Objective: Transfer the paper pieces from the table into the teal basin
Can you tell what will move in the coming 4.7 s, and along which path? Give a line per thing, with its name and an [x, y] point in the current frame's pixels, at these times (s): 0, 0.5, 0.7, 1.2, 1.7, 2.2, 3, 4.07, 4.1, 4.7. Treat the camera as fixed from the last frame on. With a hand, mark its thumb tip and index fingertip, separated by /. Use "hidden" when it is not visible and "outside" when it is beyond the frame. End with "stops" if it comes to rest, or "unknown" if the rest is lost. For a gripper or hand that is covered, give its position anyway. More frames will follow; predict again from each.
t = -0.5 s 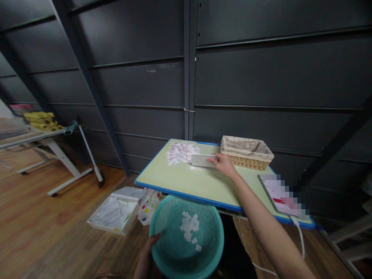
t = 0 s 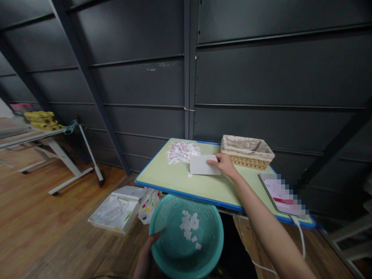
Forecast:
white plastic scraper: [205, 165] [206, 166] [206, 164] [207, 163] [203, 170] [204, 164] [208, 165] [202, 173] [201, 174] [200, 177]
small white paper piece: [190, 175] [190, 175] [190, 171] [190, 173] [188, 179] [190, 176] [193, 172] [187, 185] [186, 187] [182, 191]
left hand: [165, 232]/[165, 229] [166, 232]/[163, 228] [164, 231]/[164, 227] [163, 231]/[164, 227] [161, 229]/[160, 221] [160, 227]/[164, 222] stops
right hand: [208, 161]/[213, 165] [208, 161]/[213, 165] [208, 160]/[213, 165] [210, 160]/[213, 165] [206, 166]/[211, 169] [209, 161]/[209, 162] [212, 160]/[213, 162] [205, 169]/[206, 171] [205, 171]/[205, 172] [203, 173]/[202, 173]

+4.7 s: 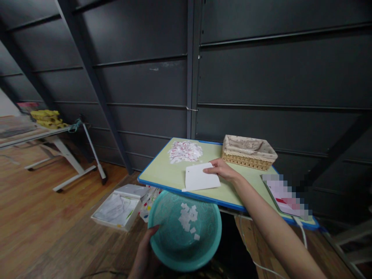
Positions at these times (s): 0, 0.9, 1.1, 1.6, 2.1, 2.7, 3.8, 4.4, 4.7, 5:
white plastic scraper: [202, 177] [205, 157] [209, 155] [208, 157] [210, 156] [200, 162] [204, 169] [207, 166] [203, 174] [197, 177]
small white paper pieces: hidden hidden hidden hidden hidden [191, 167] [190, 179] [188, 184] [187, 186] [180, 195]
right hand: [205, 172]/[204, 172] [211, 156]/[211, 154] [215, 155]/[216, 153] [214, 155]/[215, 154] [217, 156]/[218, 156] [206, 161]/[206, 161] [206, 165]/[213, 167] [211, 164]/[219, 164] [207, 171]/[213, 170] [202, 172]/[206, 172]

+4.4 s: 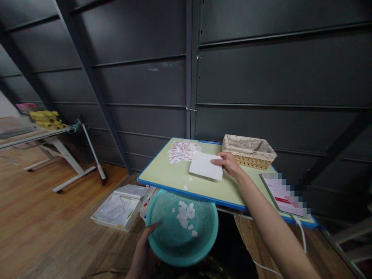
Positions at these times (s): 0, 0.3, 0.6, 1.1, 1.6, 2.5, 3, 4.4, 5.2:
white plastic scraper: [206, 166] [203, 173] [197, 177] [186, 157] [194, 161] [204, 162] stops
small white paper pieces: [188, 184] [187, 186] [180, 194] hidden hidden hidden hidden hidden hidden
right hand: [211, 164]/[219, 164] [207, 170]/[213, 169] [202, 172]/[206, 172] [192, 156]/[192, 157] [199, 157]/[200, 160] [208, 157]/[210, 160] stops

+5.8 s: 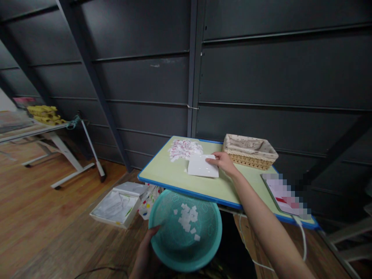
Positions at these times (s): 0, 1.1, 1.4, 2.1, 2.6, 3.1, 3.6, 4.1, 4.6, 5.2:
white plastic scraper: [203, 166] [201, 167] [197, 168] [198, 173] [199, 177] [203, 158] [207, 163] [206, 164] [206, 165] [197, 177]
small white paper pieces: hidden [182, 175] [182, 177] [185, 185] [184, 193] hidden hidden hidden hidden hidden
small white paper piece: hidden hidden hidden hidden hidden hidden [191, 169] [190, 172] [189, 176] [184, 191]
right hand: [207, 160]/[210, 162] [205, 162]/[207, 164] [202, 163]/[204, 164] [203, 169]/[207, 169] [204, 172]/[210, 171] [211, 155]/[212, 158] [212, 155]/[212, 157] [210, 156]/[210, 158] [208, 157]/[208, 159] [201, 167]/[200, 168]

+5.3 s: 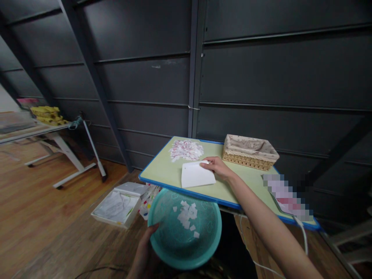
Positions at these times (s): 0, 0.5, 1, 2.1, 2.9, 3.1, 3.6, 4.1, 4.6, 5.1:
white plastic scraper: [198, 174] [205, 163] [205, 163] [205, 161] [198, 179] [198, 171] [204, 158] [176, 169] [192, 166] [211, 157]
right hand: [202, 165]/[201, 165] [210, 156]/[210, 157] [209, 156]/[208, 157] [210, 154]/[209, 155] [201, 169]/[200, 170] [202, 165]/[200, 164] [211, 152]/[211, 153] [185, 178]/[179, 173] [196, 176]/[192, 170] [217, 153]/[217, 157]

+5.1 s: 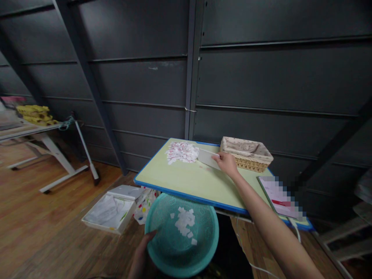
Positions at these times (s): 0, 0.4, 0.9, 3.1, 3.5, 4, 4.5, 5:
white plastic scraper: [208, 159] [209, 161] [208, 159] [197, 161] [199, 160] [202, 167] stops
left hand: [158, 228]/[156, 221] [159, 229]/[151, 219] [160, 230]/[156, 220] [158, 234]/[162, 227] [157, 231]/[159, 229] [160, 230]/[159, 222] stops
right hand: [214, 155]/[214, 159] [216, 157]/[216, 160] [214, 158]/[214, 161] [202, 153]/[201, 154] [204, 153]/[203, 156] [208, 160]/[206, 163] stops

